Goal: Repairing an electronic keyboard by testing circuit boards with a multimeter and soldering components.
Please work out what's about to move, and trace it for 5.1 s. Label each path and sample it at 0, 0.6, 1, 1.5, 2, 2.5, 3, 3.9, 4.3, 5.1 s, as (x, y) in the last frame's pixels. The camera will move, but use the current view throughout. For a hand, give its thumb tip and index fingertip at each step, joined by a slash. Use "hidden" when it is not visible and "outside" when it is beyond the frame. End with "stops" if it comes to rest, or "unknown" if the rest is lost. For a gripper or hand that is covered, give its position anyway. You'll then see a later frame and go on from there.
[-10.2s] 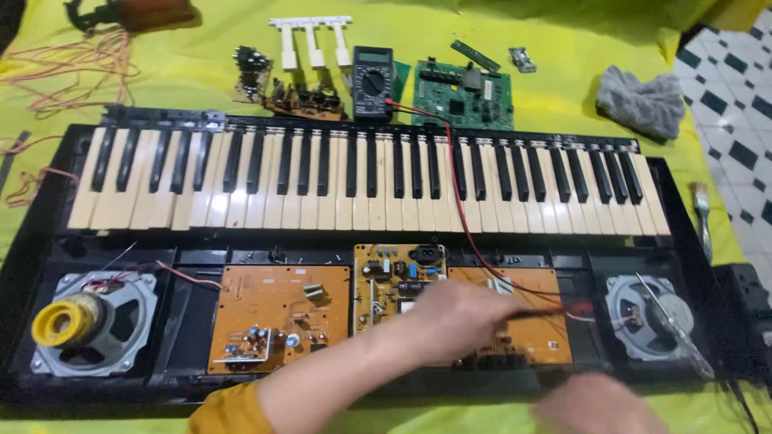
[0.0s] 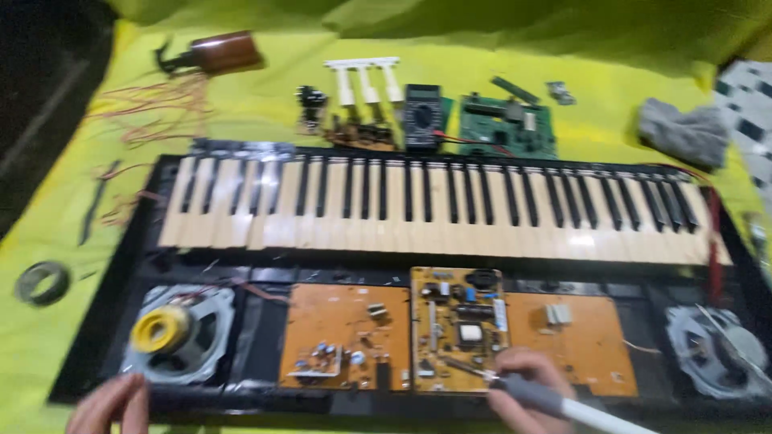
yellow solder wire spool: (160, 329) (180, 321) (301, 382) (400, 416) outside outside outside outside outside (233, 371)
grey and white soldering iron: (537, 395) (566, 400) (591, 418) outside outside outside outside (635, 429) outside (622, 411)
left hand: (141, 383)/(135, 377) (199, 328)/(152, 317) (327, 399)/(308, 364) unknown
right hand: (490, 389)/(503, 367) (532, 390)/(543, 377) (545, 406)/(552, 385) outside/(624, 431) outside outside outside (646, 428)/(587, 413) outside/(596, 419) (618, 399)/(582, 398)

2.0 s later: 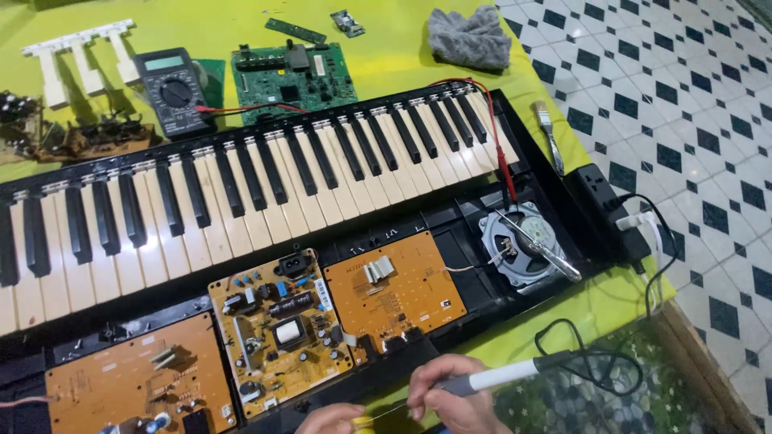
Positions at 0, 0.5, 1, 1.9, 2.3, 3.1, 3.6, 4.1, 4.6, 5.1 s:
yellow solder wire spool: (361, 423) outside outside outside outside outside outside outside outside outside
grey and white soldering iron: (476, 381) (456, 412) (395, 433) (419, 383) (432, 395) (419, 360) (275, 373) (122, 383) (123, 394) (121, 398)
left hand: (350, 431)/(365, 415) outside outside outside outside outside outside outside outside outside
right hand: (422, 398)/(419, 383) (392, 426)/(398, 421) outside (420, 382)/(388, 380) (442, 404)/(397, 381) (410, 353)/(392, 359) (232, 399)/(232, 376) (72, 416)/(74, 400) (76, 428)/(78, 408) outside/(69, 413)

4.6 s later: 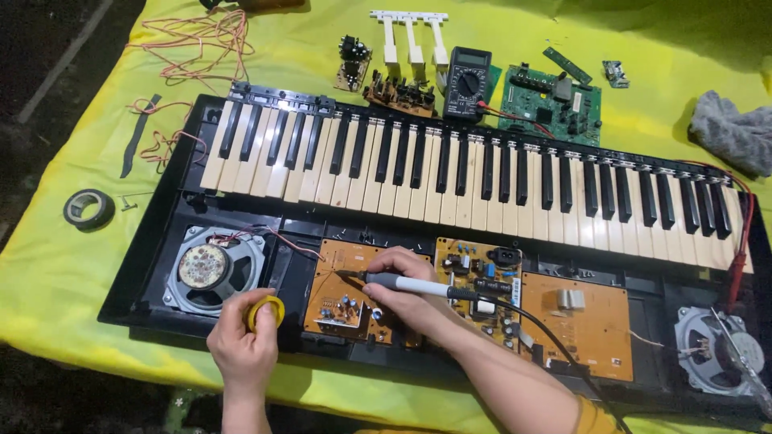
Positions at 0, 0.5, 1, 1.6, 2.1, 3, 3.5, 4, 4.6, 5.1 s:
yellow solder wire spool: (265, 312) (262, 315) (260, 317) (261, 306) (278, 296) (276, 296) (276, 301) (278, 303) (281, 297) (284, 296)
grey and white soldering iron: (398, 282) (398, 284) (392, 285) (405, 273) stops
left hand: (262, 306)/(265, 294) (258, 308)/(259, 297) (255, 309)/(256, 300) (256, 300)/(253, 293) (276, 292)/(272, 283) (276, 291)/(272, 284) (269, 297)/(269, 287) (271, 297)/(271, 287) (276, 293)/(275, 282) (280, 294)/(278, 282)
right hand: (366, 287)/(370, 275) (365, 290)/(366, 275) (374, 287)/(363, 270) (385, 272)/(379, 264) stops

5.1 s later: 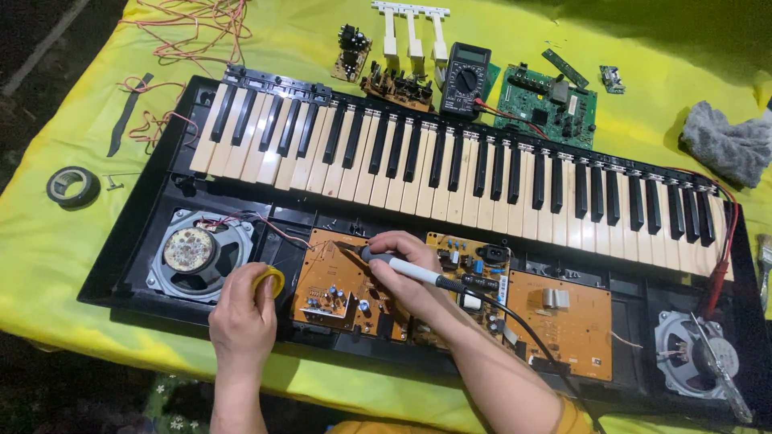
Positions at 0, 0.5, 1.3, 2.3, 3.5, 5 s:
yellow solder wire spool: (269, 283) (270, 282) (271, 284) (267, 295) (276, 293) (273, 299)
left hand: (265, 281)/(264, 269) (266, 281)/(264, 270) (270, 281)/(268, 269) (264, 290)/(265, 282) (276, 287)/(277, 281) (271, 294)/(274, 287)

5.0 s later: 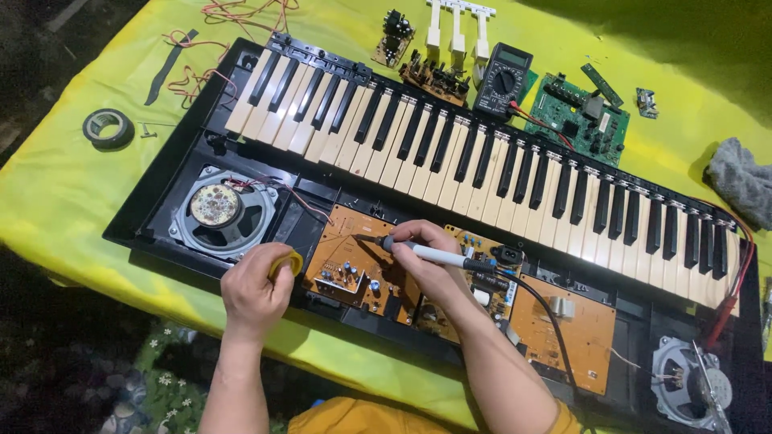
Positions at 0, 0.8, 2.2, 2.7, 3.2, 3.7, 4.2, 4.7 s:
yellow solder wire spool: (287, 264) (283, 266) (285, 269) (281, 268) (275, 275) (277, 275) stops

